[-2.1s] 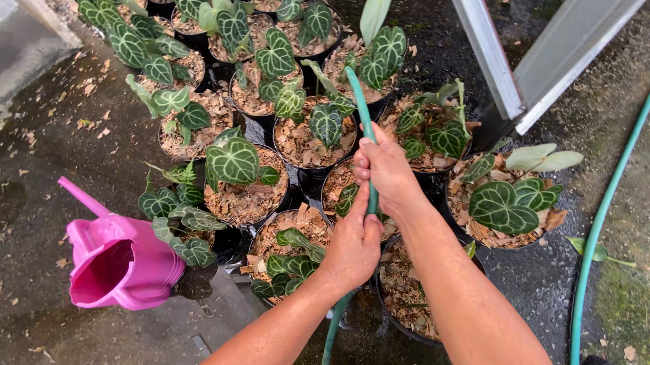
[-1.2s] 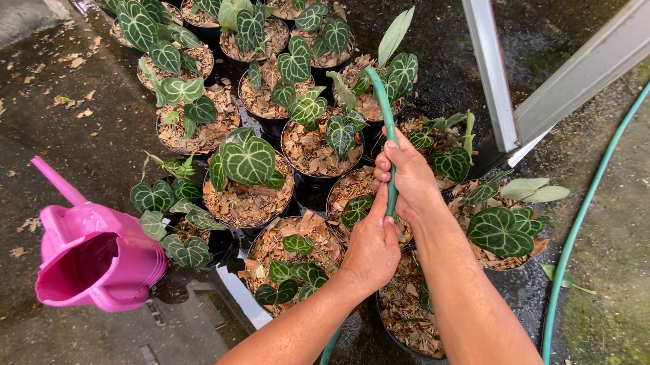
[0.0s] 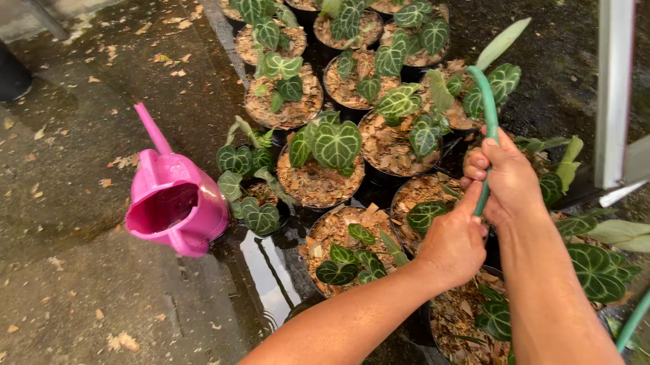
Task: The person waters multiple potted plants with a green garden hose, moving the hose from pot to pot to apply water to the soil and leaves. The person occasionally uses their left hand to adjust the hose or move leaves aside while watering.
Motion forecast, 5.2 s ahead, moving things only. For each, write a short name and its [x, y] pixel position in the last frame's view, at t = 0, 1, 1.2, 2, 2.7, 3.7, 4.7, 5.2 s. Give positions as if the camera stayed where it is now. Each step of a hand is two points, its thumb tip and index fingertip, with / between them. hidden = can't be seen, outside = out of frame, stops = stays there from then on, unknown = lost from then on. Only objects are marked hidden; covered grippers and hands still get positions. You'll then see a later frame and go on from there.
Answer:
green garden hose: [492, 130] [492, 144] [492, 146] [496, 156] [514, 163] [521, 166] [487, 219] [508, 187]
left hand: [475, 220]/[476, 172] [481, 232]/[481, 191] [481, 232]/[481, 193] [480, 240]/[483, 202] [489, 246]/[495, 209] [493, 250]/[497, 210] [474, 256]/[490, 217] [475, 251]/[485, 210]
right hand: [483, 138]/[475, 128] [485, 155]/[482, 150] [486, 156]/[479, 151] [487, 164]/[477, 156] [504, 172]/[495, 161] [513, 172]/[506, 160] [500, 186]/[489, 181] [500, 191]/[491, 173]

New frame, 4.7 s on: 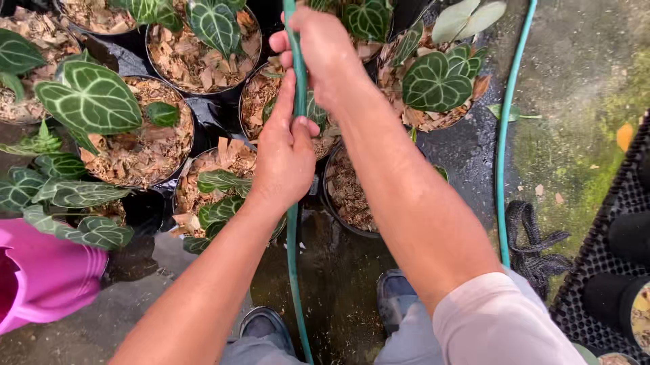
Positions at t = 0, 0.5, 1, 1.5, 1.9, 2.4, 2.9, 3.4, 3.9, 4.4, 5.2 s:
green garden hose: [300, 71] [297, 18] [303, 7] outside outside outside outside outside outside outside outside
left hand: [303, 120]/[292, 67] [305, 114]/[291, 62] [312, 123]/[297, 79] [316, 116]/[295, 70] [307, 107]/[282, 61] [316, 92]/[288, 44] [283, 46]/outside [231, 22]/outside [244, 28]/outside [249, 31]/outside [254, 28]/outside
right hand: [296, 23]/[285, 24] [294, 28]/[277, 11] [294, 21]/outside [292, 15]/outside outside outside outside outside outside outside outside

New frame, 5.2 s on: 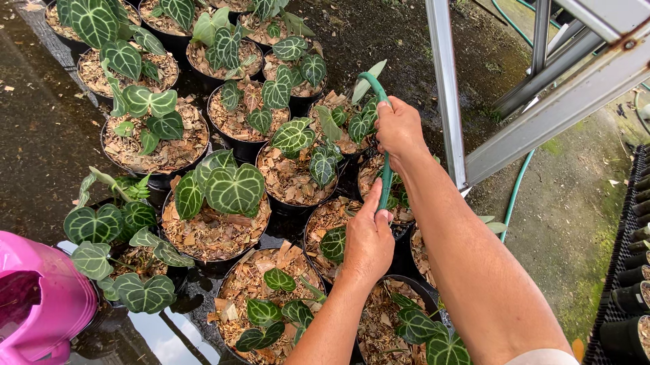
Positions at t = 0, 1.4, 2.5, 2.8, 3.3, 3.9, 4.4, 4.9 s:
green garden hose: [382, 97] [532, 125] outside [595, 33] outside outside outside outside
left hand: [382, 212]/[378, 180] outside outside/[617, 147] outside/[598, 260] [579, 152]/[553, 172] [562, 136]/[546, 164] [568, 130]/[558, 163] [573, 135]/[562, 161]
right hand: [382, 103]/[373, 112] [579, 116]/[539, 104] outside outside outside outside outside outside

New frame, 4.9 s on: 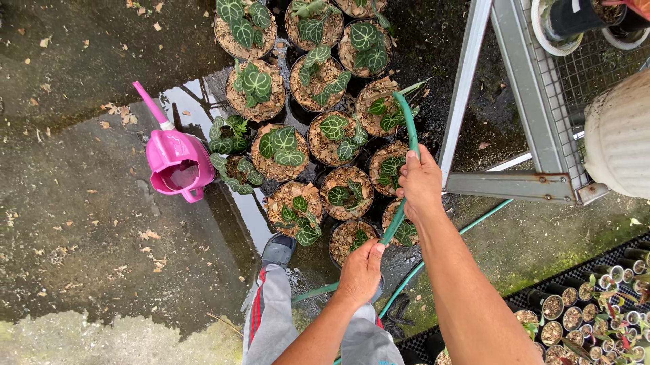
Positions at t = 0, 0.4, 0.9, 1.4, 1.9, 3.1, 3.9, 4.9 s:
green garden hose: [413, 142] [412, 145] [412, 148] [410, 150] [409, 153] [405, 158] [402, 144] [413, 131]
left hand: [381, 246]/[387, 247] [380, 247]/[384, 249] [380, 248]/[384, 251] [380, 251]/[386, 253] [380, 253]/[385, 256] [380, 255]/[384, 260] [377, 243]/[382, 248] [381, 232]/[387, 236]
right hand: [411, 152]/[404, 146] [408, 154]/[402, 150] [408, 156]/[401, 152] [407, 159]/[402, 150] [406, 163]/[409, 150] [400, 166]/[396, 157] [398, 152]/[393, 146] [409, 136]/[401, 133]

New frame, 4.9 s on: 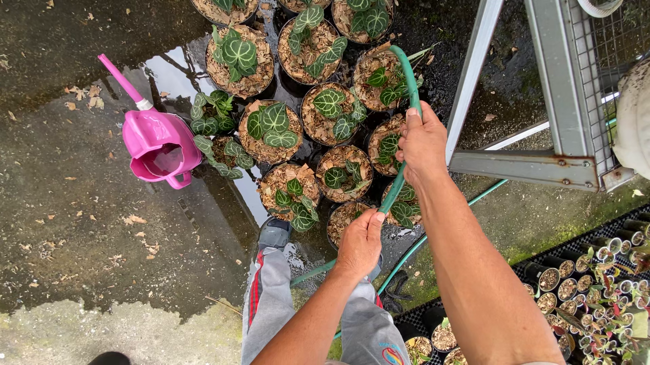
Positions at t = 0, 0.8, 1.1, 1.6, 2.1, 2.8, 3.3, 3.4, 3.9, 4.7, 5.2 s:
green garden hose: [414, 101] [424, 90] [426, 90] [431, 87] [435, 88] [444, 89] [446, 93] [446, 94] [453, 100] [466, 113] [464, 115]
left hand: [381, 215]/[387, 219] [387, 203]/[392, 208] [388, 201]/[393, 206] [391, 199]/[396, 203] [392, 198]/[397, 202] [397, 198]/[400, 205] [398, 201]/[399, 201] [399, 201]/[400, 202] [404, 205]/[407, 210] [411, 212]/[412, 219] [411, 213]/[412, 217]
right hand: [411, 108]/[402, 104] [420, 98]/[413, 92] [423, 98]/[417, 90] [429, 94]/[421, 89] [433, 95]/[426, 88] [441, 96]/[431, 93] [443, 99]/[434, 100] [443, 102]/[434, 97] [451, 107]/[442, 101] [464, 122]/[457, 113] [462, 123]/[455, 115]

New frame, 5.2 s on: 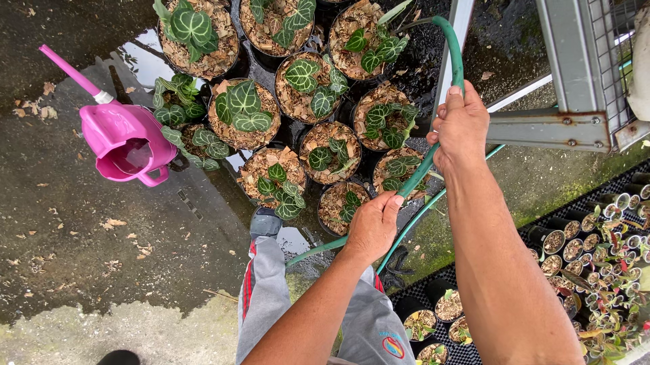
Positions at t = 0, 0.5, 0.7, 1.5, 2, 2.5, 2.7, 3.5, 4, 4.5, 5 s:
green garden hose: [457, 78] [458, 81] [459, 83] [449, 99] [442, 100] [440, 105] [438, 107] [433, 109] [426, 115] [420, 115] [410, 113]
left hand: [399, 197]/[401, 201] [401, 200]/[404, 201] [402, 201]/[405, 202] [398, 212]/[399, 214] [397, 214]/[398, 215] [396, 217]/[399, 221] [395, 217]/[397, 220] [392, 220]/[396, 224] [388, 224]/[392, 227] [385, 226]/[389, 227] [379, 223]/[383, 227]
right hand: [455, 88]/[447, 79] [458, 90]/[450, 80] [456, 92]/[448, 83] [448, 108]/[437, 99] [439, 107]/[430, 99] [438, 115]/[430, 105] [436, 115]/[427, 107] [431, 118]/[423, 110] [423, 125]/[419, 117] [417, 124]/[410, 117] [407, 121]/[400, 118]

